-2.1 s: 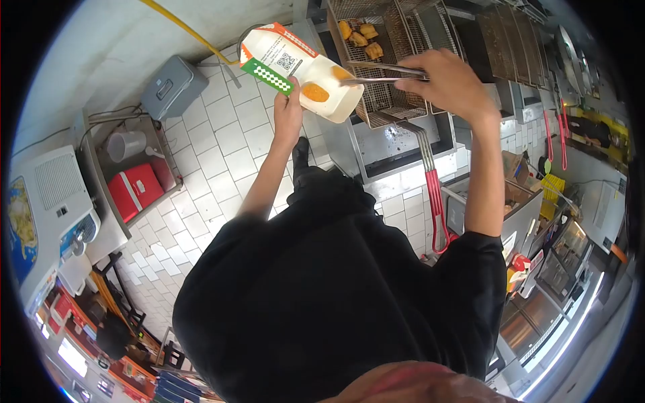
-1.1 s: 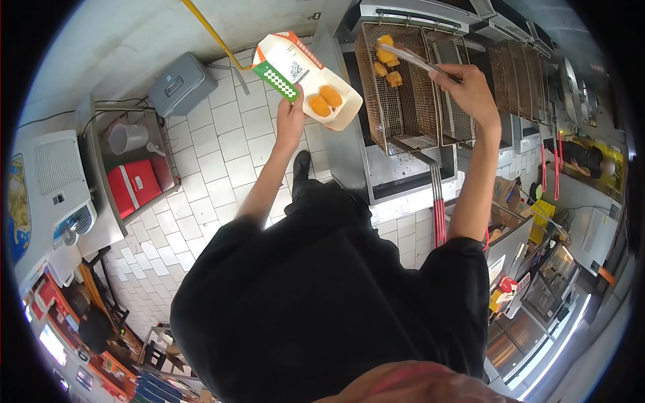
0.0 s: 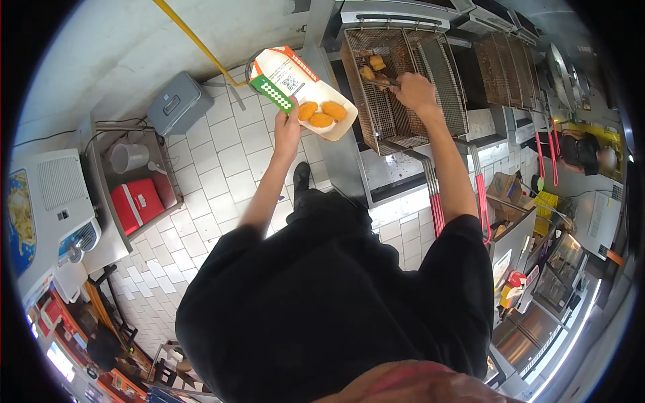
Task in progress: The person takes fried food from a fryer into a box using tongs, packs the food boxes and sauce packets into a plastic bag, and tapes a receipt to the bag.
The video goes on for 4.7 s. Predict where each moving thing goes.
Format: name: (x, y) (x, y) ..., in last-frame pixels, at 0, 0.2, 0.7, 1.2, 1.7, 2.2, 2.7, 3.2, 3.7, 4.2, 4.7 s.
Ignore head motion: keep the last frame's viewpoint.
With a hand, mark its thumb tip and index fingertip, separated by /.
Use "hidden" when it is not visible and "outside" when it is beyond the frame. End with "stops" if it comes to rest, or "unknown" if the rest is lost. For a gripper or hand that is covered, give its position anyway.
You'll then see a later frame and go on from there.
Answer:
white, orange and green nugget box: (301, 94) (305, 91) (303, 92) (309, 87) (305, 92) (305, 93) (304, 91) (286, 96) (291, 98) (390, 112) (496, 265)
metal tongs: (385, 84) (379, 81) (391, 81) (380, 92) (391, 86) (397, 84) (388, 69) (388, 66) (393, 73) (486, 141) (516, 306)
oval golden nugget: (321, 120) (323, 118) (322, 118) (327, 115) (324, 120) (323, 120) (326, 121) (314, 124) (319, 128) (401, 156) (482, 286)
oval golden nugget: (334, 110) (337, 109) (334, 109) (341, 106) (337, 111) (336, 111) (337, 110) (323, 112) (330, 115) (417, 148) (490, 284)
oval golden nugget: (307, 111) (309, 108) (308, 108) (312, 106) (309, 111) (309, 112) (304, 113) (288, 119) (292, 121) (379, 138) hidden
dark lumpy fried piece: (382, 81) (379, 81) (383, 82) (327, 92) (324, 97) (323, 98) (324, 96) (308, 98) (315, 100) (424, 133) (506, 289)
lumpy golden fried piece: (367, 74) (367, 74) (367, 74) (367, 74) (367, 74) (361, 77) (316, 113) (301, 117) (308, 121) (426, 161) (507, 312)
lumpy golden fried piece: (377, 62) (377, 62) (377, 62) (377, 62) (377, 62) (377, 62) (377, 62) (379, 64) (381, 65) (472, 120) (521, 296)
left hand: (292, 98)/(303, 98) (295, 94)/(305, 95) (294, 96)/(304, 96) (298, 92)/(308, 93) (295, 97)/(305, 98) (295, 98)/(305, 100) (294, 95)/(303, 97) (275, 103)/(287, 102) (277, 105)/(291, 105) (380, 116)/(386, 120) (496, 268)/(490, 261)
right hand: (394, 88)/(401, 84) (389, 86)/(396, 80) (393, 85)/(401, 79) (393, 106)/(397, 99) (399, 89)/(401, 86) (408, 96)/(413, 90) (397, 73)/(409, 69) (391, 69)/(398, 66) (400, 76)/(410, 72) (500, 169)/(498, 160) (514, 319)/(512, 310)

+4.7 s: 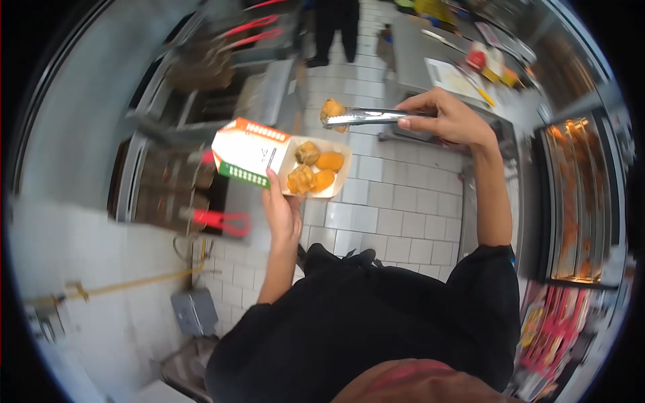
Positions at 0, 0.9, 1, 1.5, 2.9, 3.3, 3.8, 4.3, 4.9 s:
white, orange and green nugget box: (282, 159) (447, 62) (450, 57) (463, 51) (459, 41) (463, 42) (454, 41) (452, 43) (450, 47)
white, orange and green fried food box: (494, 62) (494, 62) (494, 62) (494, 62) (494, 62) (494, 62) (494, 62) (494, 62) (479, 55)
metal tongs: (378, 116) (501, 67) (499, 64) (495, 56) (490, 49) (482, 51) (492, 59) (490, 67) (493, 73)
oval golden nugget: (322, 180) (459, 82) (462, 77) (473, 67) (468, 56) (473, 57) (463, 55) (461, 57) (460, 62)
oval golden nugget: (330, 161) (463, 79) (466, 74) (476, 64) (471, 54) (476, 55) (467, 54) (464, 55) (462, 59)
dark lumpy fried piece: (307, 153) (457, 68) (460, 64) (473, 55) (490, 47) (490, 47) (490, 47) (490, 47) hidden
lumpy golden fried piece: (300, 180) (458, 68) (460, 64) (473, 58) (464, 49) (474, 43) (484, 48) (481, 54) (476, 61)
lumpy golden fried piece: (335, 114) (465, 54) (470, 53) (485, 48) (485, 48) (485, 48) hidden hidden hidden
left hand: (267, 172)/(284, 163) (442, 60)/(441, 69) (446, 56)/(443, 64) (461, 49)/(458, 56) (456, 40)/(455, 46) (460, 39)/(460, 47) (452, 39)/(449, 45) (449, 41)/(448, 48) (447, 44)/(446, 51)
right hand: (402, 125)/(401, 118) (504, 74)/(505, 80) (501, 69)/(503, 74) (501, 61)/(498, 61) (496, 55)/(494, 53) (491, 57)/(486, 53) (497, 63)/(493, 64) (495, 72)/(489, 74) (485, 60)/(487, 60)

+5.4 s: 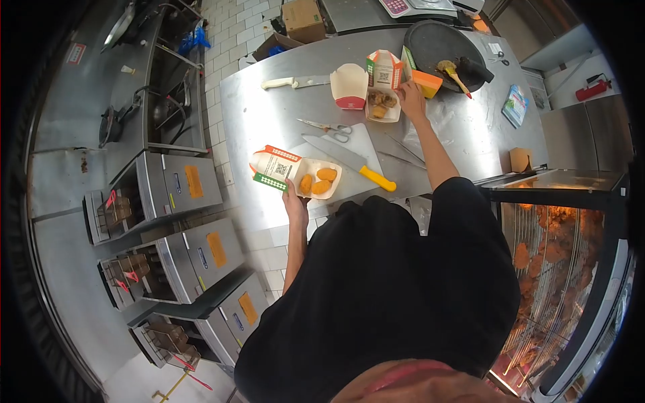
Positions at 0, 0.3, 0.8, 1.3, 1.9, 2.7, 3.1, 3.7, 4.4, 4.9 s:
white, orange and green nugget box: (296, 174) (301, 172) (292, 178) (375, 224) (432, 359) (452, 364) stops
white, orange and green fried food box: (384, 87) (385, 84) (403, 82) (416, 291) (394, 389) (447, 388) stops
oval golden nugget: (321, 187) (325, 189) (311, 199) (366, 242) (417, 360) (443, 366) hidden hidden (445, 364) (445, 364)
oval golden nugget: (326, 174) (332, 176) (321, 190) (380, 250) (421, 366) (448, 370) hidden hidden (450, 368) (450, 368)
oval golden nugget: (306, 183) (311, 183) (303, 185) (374, 233) (426, 360) (449, 363) hidden hidden hidden hidden
lumpy golden fried piece: (378, 112) (378, 109) (387, 104) (393, 274) (395, 373) (446, 374) hidden hidden hidden hidden
red and green sauce packet: hidden hidden hidden hidden hidden hidden hidden hidden outside (452, 366)
red and green sauce packet: hidden hidden hidden hidden hidden hidden hidden hidden outside (458, 396)
left hand: (286, 179)/(297, 175) (291, 178)/(300, 175) (281, 182)/(293, 180) (371, 222)/(373, 216) (432, 359)/(429, 353) (450, 366)/(448, 358) (427, 385)/(422, 375) outside/(406, 401) outside (448, 396)/(457, 392)
right hand: (397, 90)/(401, 86) (400, 88)/(403, 85) (420, 88)/(423, 90) (413, 298)/(417, 294) (386, 388)/(386, 386) outside outside outside outside (451, 394)/(458, 393)

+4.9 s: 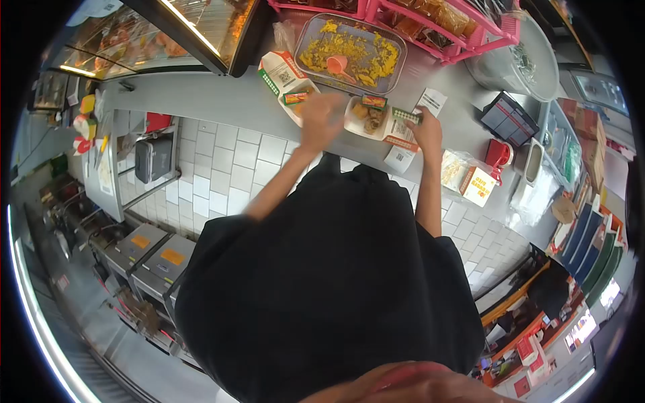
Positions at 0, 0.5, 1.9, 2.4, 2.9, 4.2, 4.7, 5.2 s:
white, orange and green fried food box: (383, 123) (361, 142) (366, 148) (368, 143) (361, 140) (415, 175) (419, 208) (411, 200)
red and green sauce packet: (374, 102) (374, 129) hidden hidden hidden hidden hidden hidden
left hand: (349, 124)/(341, 99) (341, 175)/(345, 165) (373, 134)/(365, 129) (375, 128)/(367, 127) (365, 124)/(357, 123) (432, 176)/(430, 156) (434, 222)/(445, 204) (443, 189)/(440, 190)
right hand: (407, 122)/(418, 107) (372, 169)/(375, 156) (394, 130)/(397, 126) (401, 146)/(409, 141) (432, 153)/(446, 151) (502, 189)/(499, 189) (435, 207)/(441, 202) (421, 224)/(436, 196)

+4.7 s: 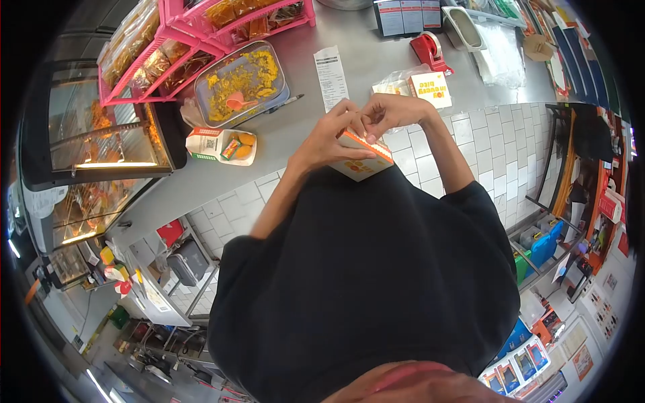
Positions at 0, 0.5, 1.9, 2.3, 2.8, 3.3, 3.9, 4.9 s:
white, orange and green nugget box: (221, 147) (221, 147) (221, 147) (221, 147) (221, 147) (227, 149) (286, 150) (298, 119)
white, orange and green fried food box: (361, 155) (354, 154) (398, 94) stops
red and green sauce packet: (231, 148) (231, 148) (231, 148) (231, 148) (231, 148) (231, 148) (294, 138) hidden
left hand: (372, 157)/(366, 134) (361, 121)/(367, 124) (372, 88)/(365, 87) (370, 75)/(368, 79) (309, 108)/(309, 104) (202, 143)/(203, 135) (268, 178)/(272, 158) (287, 128)/(276, 127)
right hand: (372, 143)/(376, 134) (374, 167)/(375, 132) (410, 112)/(418, 114) (387, 104)/(388, 86) (398, 106)/(401, 93) (316, 120)/(311, 112) (296, 177)/(286, 169) (307, 118)/(316, 115)

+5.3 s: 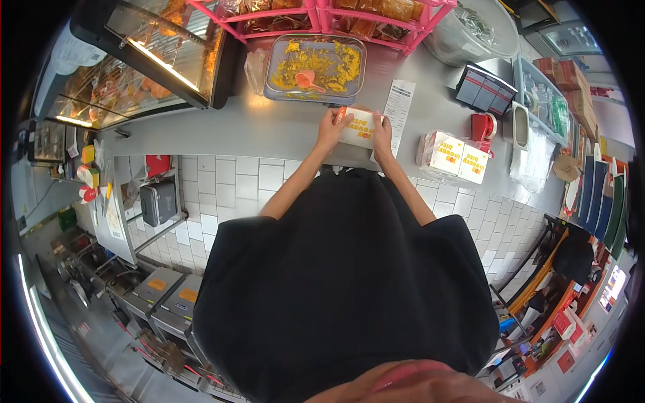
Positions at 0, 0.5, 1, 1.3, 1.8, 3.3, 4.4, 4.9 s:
white, orange and green nugget box: (359, 127) (356, 134) (329, 136) (342, 138) (378, 146) (469, 156) (464, 159) (464, 159)
left hand: (353, 115)/(346, 115) (357, 118)/(354, 112) (333, 120)/(325, 118) (349, 121)/(340, 118) (397, 137)/(386, 124) (439, 148)/(424, 137) (429, 176)/(423, 162) (460, 153)/(454, 132)
right hand: (378, 112)/(373, 117) (375, 115)/(373, 112) (499, 141)/(501, 145) (492, 147)/(488, 148) (491, 165)/(491, 168) (481, 162)/(496, 162) (489, 167)/(487, 169) (482, 165)/(481, 164)

